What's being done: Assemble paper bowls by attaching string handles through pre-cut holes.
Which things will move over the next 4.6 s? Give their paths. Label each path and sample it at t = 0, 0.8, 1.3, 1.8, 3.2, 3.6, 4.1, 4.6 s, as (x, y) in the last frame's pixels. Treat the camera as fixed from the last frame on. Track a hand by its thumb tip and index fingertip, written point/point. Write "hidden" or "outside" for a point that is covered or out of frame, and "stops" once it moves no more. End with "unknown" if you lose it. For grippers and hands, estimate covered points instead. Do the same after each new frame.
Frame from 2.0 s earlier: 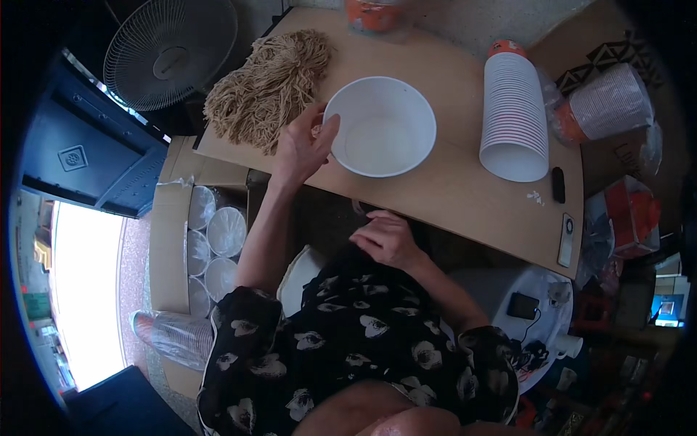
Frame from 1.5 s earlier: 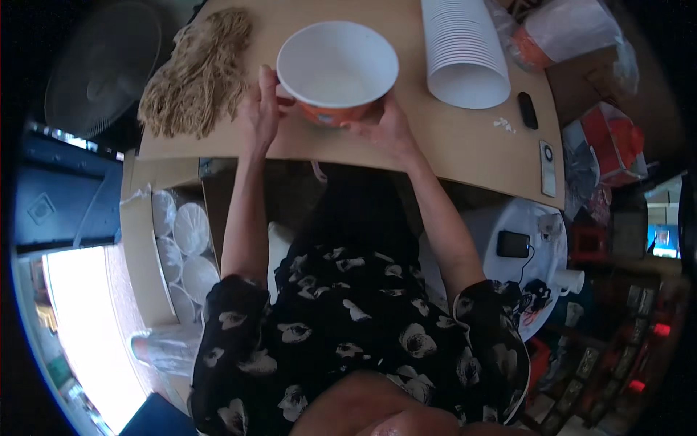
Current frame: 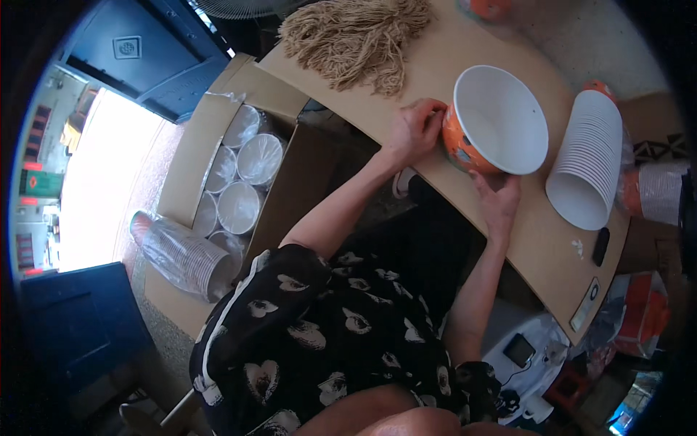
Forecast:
orange paper bowl with white interior: (495, 122) (485, 115) (489, 117) (488, 119) (505, 112) (508, 112) (513, 111) (507, 107)
left hand: (441, 113)/(442, 105) (371, 240)/(410, 235) outside (348, 425)/outside (482, 269)/(485, 280) (442, 222)/(452, 236) (430, 169)/(445, 177) (445, 85)/(463, 73)
right hand: (471, 170)/(498, 150) (467, 170)/(494, 146) (476, 168)/(502, 149) (471, 173)/(497, 152) (510, 169)/(538, 151) unknown

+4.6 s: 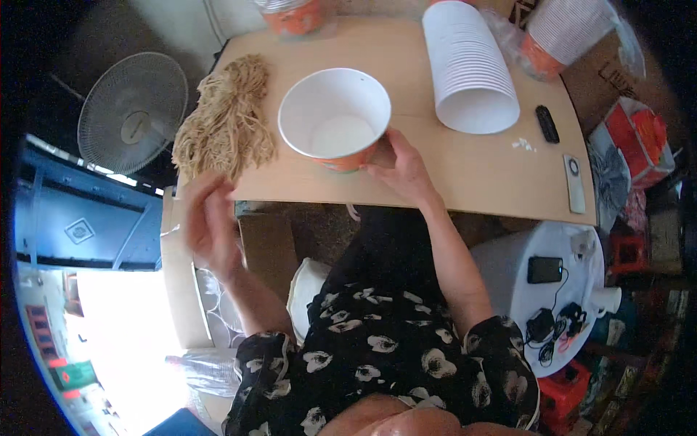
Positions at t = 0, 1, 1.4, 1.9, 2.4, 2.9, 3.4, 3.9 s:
orange paper bowl with white interior: (335, 119) (353, 100) stops
single tan string: hidden hidden hidden hidden hidden (253, 162) (284, 196) (336, 209)
left hand: (208, 206)/(208, 191) (288, 145)/(289, 130) (259, 172)/(260, 167) (257, 169)/(252, 168) (260, 157)/(256, 157) (256, 176)/(254, 177) (302, 214)/(302, 217) (360, 253)/(361, 247)
right hand: (368, 162)/(378, 127) (546, 391)/(544, 374) unknown

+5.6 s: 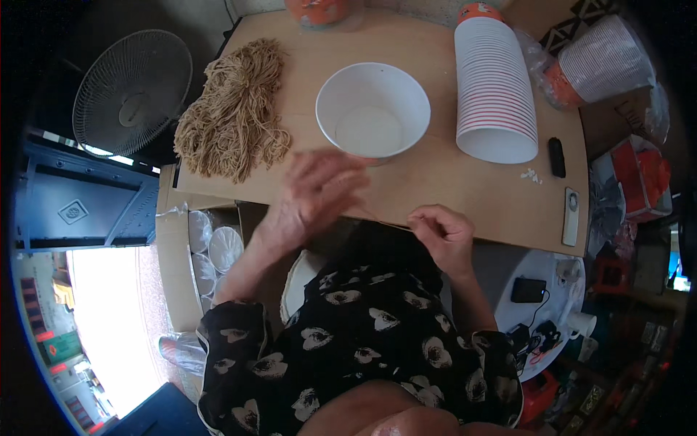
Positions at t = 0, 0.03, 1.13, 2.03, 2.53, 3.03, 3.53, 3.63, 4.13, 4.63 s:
orange paper bowl with white interior: (372, 112) (372, 112) (366, 110) (377, 123) (380, 124) (384, 128) (374, 140) (376, 146) (390, 164) (395, 170)
single tan string: (381, 219) (381, 215) (427, 186) (403, 217) (408, 216) (404, 206) (309, 211) (304, 217) (323, 248) (305, 228)
left hand: (360, 193)/(364, 177) (358, 178)/(364, 159) (423, 154)/(435, 132) (415, 163)/(423, 159) (410, 150)/(413, 148) (418, 178)/(436, 156) (396, 199)/(406, 178) (392, 212)/(402, 194) (263, 245)/(257, 238) (232, 216)/(221, 212)
right hand: (413, 220)/(413, 216) (420, 216)/(420, 211) (429, 161)/(436, 160) (428, 168)/(426, 166) (435, 172)/(436, 162) (426, 172)/(425, 166) (414, 187)/(410, 180) (411, 191)/(407, 185) (412, 225)/(405, 229) (404, 223)/(398, 228)

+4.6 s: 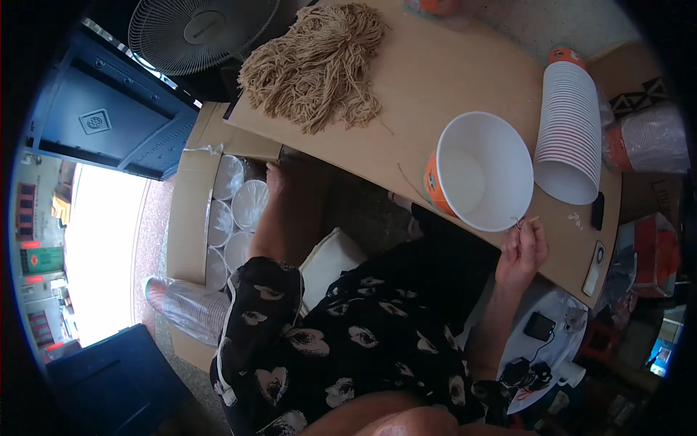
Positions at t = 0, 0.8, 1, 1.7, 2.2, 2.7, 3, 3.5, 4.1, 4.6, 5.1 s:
orange paper bowl with white interior: (480, 172) (464, 174) (460, 176) (460, 203) (362, 310) (251, 340) (240, 331) (235, 335) (232, 330) (231, 323) (234, 317)
single tan string: (419, 196) (456, 237) (450, 239) (467, 266) (401, 350) (308, 364) (284, 339) (267, 332) (260, 311) (269, 306) (270, 292)
left hand: (283, 164)/(271, 156) (283, 173)/(270, 152) (278, 178)/(267, 157) (333, 230)/(324, 213) (316, 318)/(331, 292) (249, 359)/(242, 348) (241, 347)/(238, 342) (253, 325)/(244, 312) (254, 312)/(254, 308) (262, 306)/(264, 303) (261, 298)/(263, 294)
right hand: (531, 223)/(523, 226) (506, 229)/(500, 236) (503, 233)/(498, 233) (498, 257)/(493, 259) (411, 349)/(408, 351) (290, 343)/(289, 342) (259, 323)/(262, 323) (254, 320)/(256, 320) (262, 315)/(260, 309) (269, 309)/(265, 308) (271, 295)/(266, 285)

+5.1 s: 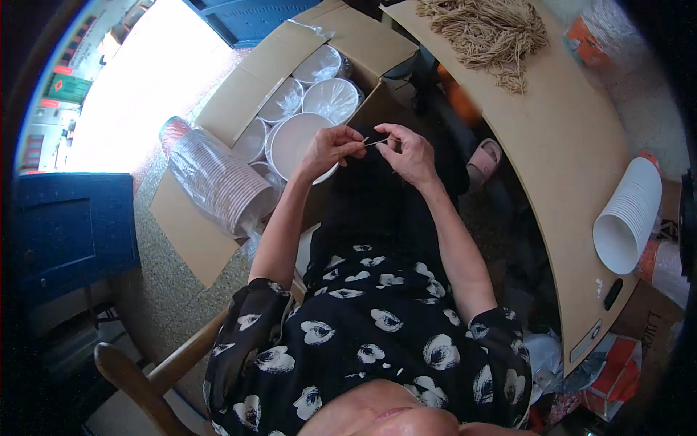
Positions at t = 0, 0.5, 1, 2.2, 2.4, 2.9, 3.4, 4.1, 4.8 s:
orange paper bowl with white interior: (304, 148) (305, 147) (306, 145) (304, 151) (309, 146) (416, 128) (534, 114) (553, 107) (553, 107)
single tan string: (378, 142) (366, 144) (359, 140) (337, 146) (342, 143) hidden hidden (669, 199) (665, 166)
left hand: (361, 143)/(362, 143) (360, 143)/(360, 146) (349, 137)/(358, 138) (330, 155)/(336, 159) (333, 152)/(338, 158) (570, 243)/(563, 228) (662, 210)/(656, 202) (672, 196)/(672, 194) (666, 159)/(663, 156)
right hand: (381, 145)/(381, 131) (370, 146)/(373, 140) (368, 139)/(368, 137) (342, 144)/(340, 146) (344, 143)/(340, 146) (582, 219)/(570, 207) (653, 205)/(652, 195) (669, 200)/(666, 197) (665, 166)/(662, 168)

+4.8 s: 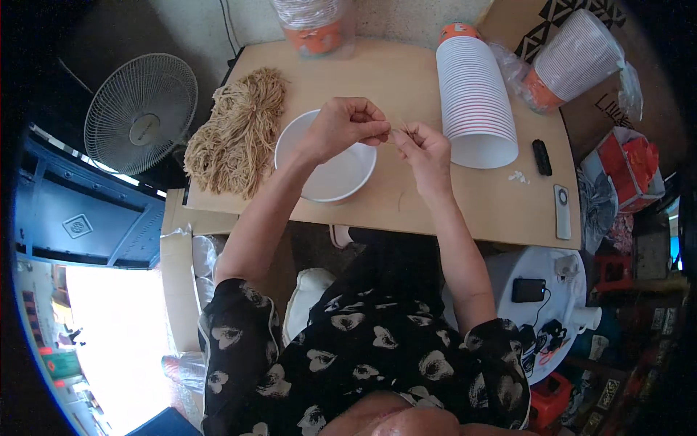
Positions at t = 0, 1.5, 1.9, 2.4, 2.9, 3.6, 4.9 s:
left hand: (385, 126)/(383, 126) (387, 126)/(387, 124) (389, 122)/(390, 123) (392, 122)/(393, 120) (390, 123)/(390, 123) (388, 125)/(389, 124) (394, 131)/(399, 128)
right hand: (395, 133)/(395, 137) (401, 122)/(393, 126) (415, 114)/(414, 107) (401, 121)/(396, 116) (397, 124)/(396, 126) (406, 120)/(400, 124) (413, 119)/(410, 127)

